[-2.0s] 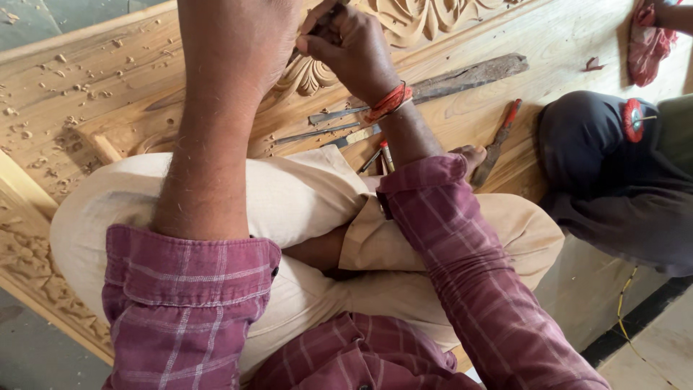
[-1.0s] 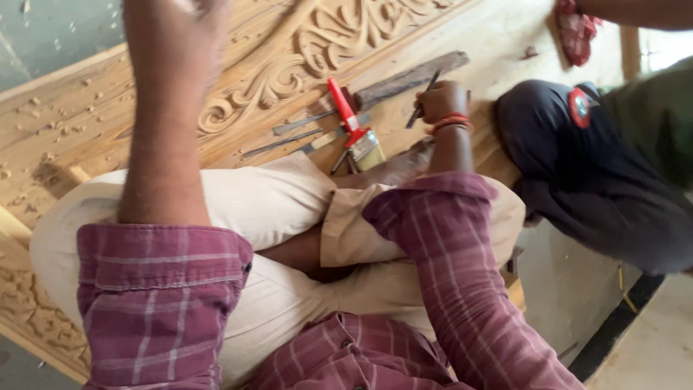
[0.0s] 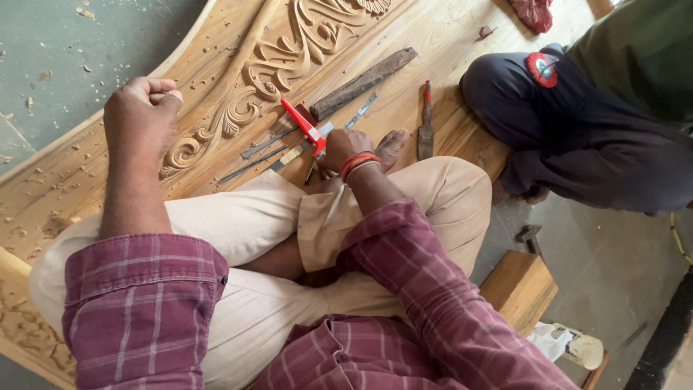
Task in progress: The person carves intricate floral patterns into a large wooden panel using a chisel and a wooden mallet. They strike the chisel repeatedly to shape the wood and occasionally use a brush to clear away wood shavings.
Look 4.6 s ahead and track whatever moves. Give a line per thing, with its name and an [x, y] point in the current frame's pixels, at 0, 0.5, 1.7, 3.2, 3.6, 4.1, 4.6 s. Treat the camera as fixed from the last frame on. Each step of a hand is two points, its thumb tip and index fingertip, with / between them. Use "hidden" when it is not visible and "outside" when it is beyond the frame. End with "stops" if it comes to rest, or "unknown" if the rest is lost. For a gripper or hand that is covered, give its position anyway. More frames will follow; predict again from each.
small folded piece of sandpaper: [165, 97] [183, 96] [241, 106] [247, 97] [253, 97] [260, 97] [268, 97]
left hand: [176, 97]/[170, 91] [198, 102]/[199, 96] [252, 110]/[249, 103] [243, 93]/[240, 95] [243, 79]/[234, 85] [258, 62]/[257, 71] [262, 82]/[261, 84]
right hand: [325, 163]/[336, 152] [315, 142]/[320, 145] [352, 95]/[353, 93] [364, 89]/[362, 77] [356, 89]/[354, 74] [363, 90]/[358, 72] [362, 98]/[361, 80]

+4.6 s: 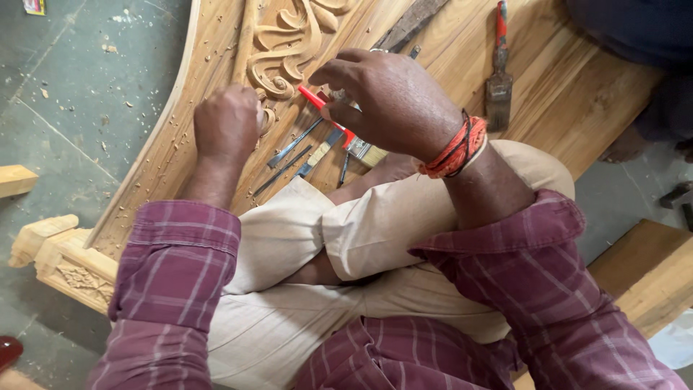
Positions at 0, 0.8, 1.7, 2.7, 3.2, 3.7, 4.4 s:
red-handled paintbrush with pale bristles: [349, 134] [349, 134] [349, 134] [349, 134] [349, 134] [349, 134] [293, 151]
small folded piece of sandpaper: [263, 113] [256, 136] [261, 115] hidden hidden [213, 161] [109, 127]
left hand: [250, 99]/[249, 102] [251, 117]/[245, 119] [258, 122]/[255, 122] [258, 132]/[245, 131] [273, 117]/[270, 121] [212, 158]/[202, 165] [102, 125]/[111, 138]
right hand: [327, 108]/[320, 80] [333, 109]/[324, 79] [325, 115]/[317, 85] [331, 115]/[318, 82] [334, 113]/[320, 80] [381, 49]/[391, 44] [320, 145]/[329, 120]

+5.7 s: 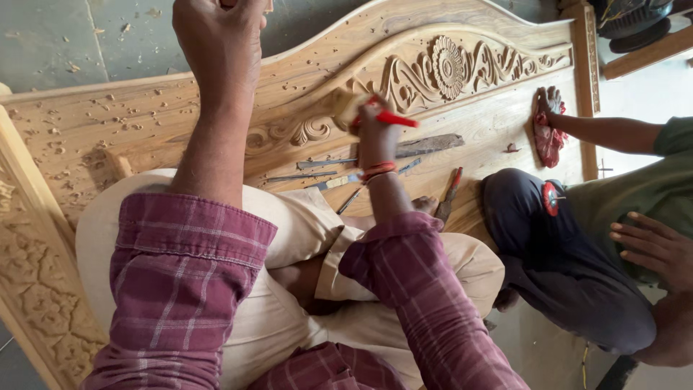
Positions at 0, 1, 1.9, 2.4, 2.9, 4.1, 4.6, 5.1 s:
red-handled paintbrush with pale bristles: [374, 113] [381, 135] [309, 133] [377, 112] [365, 101] [453, 177] [425, 182] [417, 187]
small folded piece of sandpaper: [266, 5] hidden [282, 10] [287, 10] [289, 11] [365, 181] [383, 150] [358, 176]
left hand: outside/[254, 15] outside/[263, 8] outside/[276, 7] outside/[280, 11] outside/[279, 12] [371, 180]/[358, 172] [381, 149]/[365, 156] [355, 176]/[349, 178]
right hand: [362, 103]/[371, 90] [363, 124]/[370, 112] [294, 129]/[290, 110] [368, 108]/[372, 88] [357, 98]/[353, 73] [443, 177]/[449, 179] [411, 180]/[411, 176] [382, 201]/[381, 176]

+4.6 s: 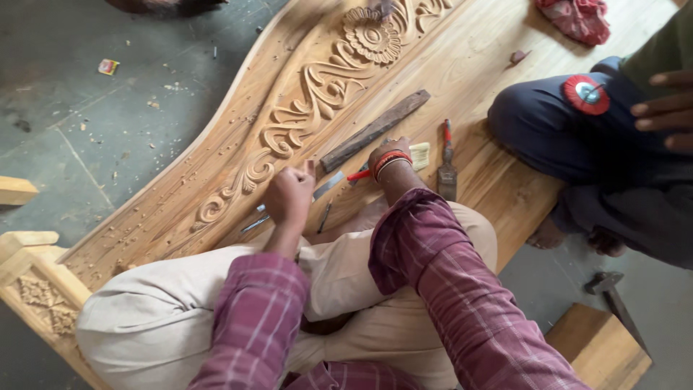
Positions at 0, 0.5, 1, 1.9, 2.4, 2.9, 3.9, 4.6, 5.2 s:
red-handled paintbrush with pale bristles: [392, 165] [369, 172] stops
small folded piece of sandpaper: [311, 168] [264, 215] [253, 159] [230, 174] [241, 173] [254, 151] [234, 187] [251, 164] [245, 172]
left hand: [306, 170]/[299, 182] [272, 213]/[273, 216] [114, 176]/[104, 167] [116, 168]/[114, 162] [126, 163]/[123, 156] [125, 163]/[122, 156] [132, 164]/[130, 158] [135, 167]/[135, 160] [140, 166]/[141, 160]
right hand: [379, 170]/[382, 165] [286, 228]/[269, 209] [253, 168]/[252, 167] [237, 182]/[226, 179] [250, 170]/[247, 166] [253, 164]/[247, 161] [238, 181]/[237, 186] [255, 170]/[251, 176] [250, 174]/[243, 179]

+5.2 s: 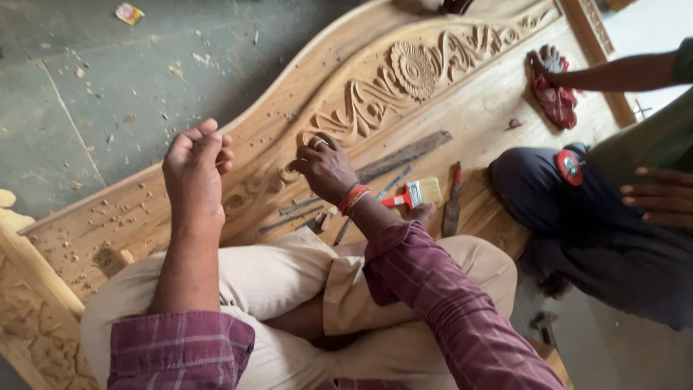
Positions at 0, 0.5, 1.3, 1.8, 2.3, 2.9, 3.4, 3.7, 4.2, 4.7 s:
small folded piece of sandpaper: [296, 165] [304, 171] [297, 171] [297, 165] [296, 166] [293, 171] [294, 168] [303, 162] [294, 163] [253, 185]
left hand: [214, 136]/[213, 129] [215, 136]/[214, 129] [216, 138]/[215, 131] [224, 131]/[223, 123] [225, 131]/[222, 122] [227, 128]/[225, 121] [226, 131]/[223, 124] [224, 132]/[221, 128] stops
right hand: [301, 168]/[291, 172] [307, 181]/[301, 181] [306, 177]/[296, 172] [304, 180]/[295, 170] [303, 173]/[294, 165] [306, 172]/[301, 166] [302, 176]/[295, 171] [305, 176]/[297, 167] [302, 174]/[289, 166] [257, 194]/[253, 191]

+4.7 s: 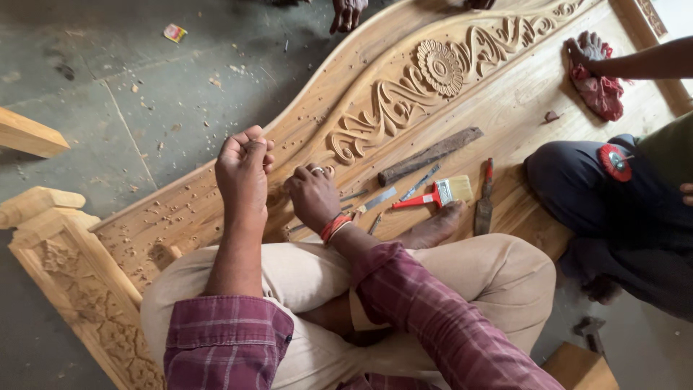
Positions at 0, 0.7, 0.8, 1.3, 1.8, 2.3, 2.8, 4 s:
small folded piece of sandpaper: [288, 185] [323, 152] [330, 145] [349, 175] [325, 192] [406, 160] [299, 168] [275, 171]
left hand: [260, 140]/[260, 135] [262, 147]/[262, 143] [265, 148]/[266, 145] [320, 176]/[333, 174] [315, 183]/[315, 173] [189, 131]/[202, 129] [174, 118]/[174, 112] [188, 117]/[186, 109]
right hand: [292, 194]/[288, 191] [321, 166]/[317, 164] [332, 155]/[329, 155] [366, 174]/[364, 171] [348, 211]/[338, 200] [402, 161]/[398, 155] [302, 169]/[308, 168] [270, 173]/[274, 172]

